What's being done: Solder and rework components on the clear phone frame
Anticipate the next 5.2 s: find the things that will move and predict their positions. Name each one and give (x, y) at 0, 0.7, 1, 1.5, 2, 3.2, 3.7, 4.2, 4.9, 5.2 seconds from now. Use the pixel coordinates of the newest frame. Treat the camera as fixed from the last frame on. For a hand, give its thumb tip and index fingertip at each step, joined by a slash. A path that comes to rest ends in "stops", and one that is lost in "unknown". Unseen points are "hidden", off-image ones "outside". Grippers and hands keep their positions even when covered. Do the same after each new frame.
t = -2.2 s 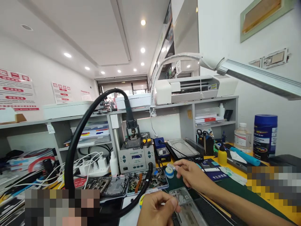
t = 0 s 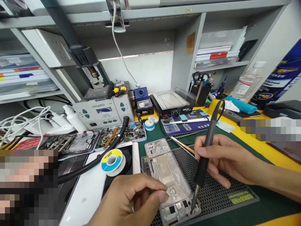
black soldering iron: (206, 153) (211, 153) (213, 154) (212, 155) (212, 156) (213, 155) (213, 155) (214, 156) stops
right hand: (195, 149)/(202, 159) (198, 152)/(204, 165) (199, 156)/(206, 166) (196, 161)/(206, 165) (198, 163)/(208, 167) (197, 164)/(207, 168) (195, 164)/(206, 168) (197, 164)/(207, 167) (196, 161)/(207, 168) (197, 161)/(208, 167)

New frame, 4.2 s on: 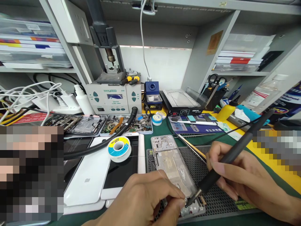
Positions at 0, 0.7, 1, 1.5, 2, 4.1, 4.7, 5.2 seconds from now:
black soldering iron: (228, 158) (229, 160) (229, 160) (230, 160) (233, 162) (239, 149) (230, 148) (223, 146)
thin piece of solder wire: hidden hidden hidden hidden hidden (167, 180) (173, 176) (176, 166)
left hand: (176, 200)/(187, 206) (175, 202)/(187, 206) (175, 200)/(187, 205) (174, 201)/(188, 206) (175, 205)/(186, 209) (174, 182)/(185, 183) (183, 183)/(188, 187) (180, 181)/(186, 183)
right hand: (209, 164)/(217, 169) (209, 161)/(217, 169) (209, 161)/(217, 169) (212, 163)/(219, 171) (215, 166)/(216, 177) (207, 159)/(209, 164) (206, 155)/(208, 161) (205, 151)/(206, 158)

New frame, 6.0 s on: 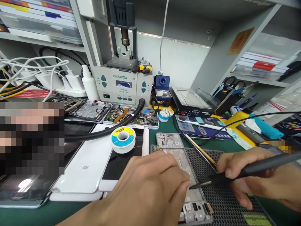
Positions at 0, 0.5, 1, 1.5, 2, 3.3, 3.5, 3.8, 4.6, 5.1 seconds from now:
black soldering iron: (247, 171) (241, 160) (237, 153) (236, 150) (237, 151) (238, 151) (237, 150) (237, 151) (238, 152) (240, 152)
thin piece of solder wire: (174, 168) (181, 169) (178, 165) (181, 163) (182, 165) (183, 165) (183, 165) (183, 165) hidden hidden
left hand: (186, 179)/(191, 189) (184, 179)/(189, 188) (180, 174)/(182, 187) (181, 173)/(189, 182) (183, 175)/(194, 183) (184, 175)/(194, 181) (182, 174)/(191, 180) (184, 174)/(194, 180) (180, 176)/(191, 181) (179, 177)/(192, 182)
right hand: (235, 184)/(228, 178) (227, 177)/(230, 169) (219, 161)/(215, 161) (214, 160)/(217, 162) (214, 161)/(220, 163) (215, 162)/(219, 163) (214, 162)/(218, 162) (215, 162)/(219, 163) (215, 160)/(221, 163) (215, 159)/(222, 163)

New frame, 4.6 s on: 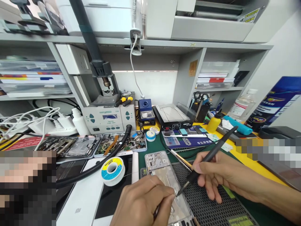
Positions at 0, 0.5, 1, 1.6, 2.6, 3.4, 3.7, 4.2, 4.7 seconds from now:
black soldering iron: (207, 159) (208, 159) (208, 159) (208, 159) (212, 158) (220, 176) (221, 176) (223, 178) (225, 180)
right hand: (191, 172)/(199, 172) (191, 171)/(199, 172) (191, 171)/(199, 172) (191, 171)/(200, 173) (194, 169)/(198, 171) (209, 194)/(205, 187) (206, 190)/(206, 187) unknown

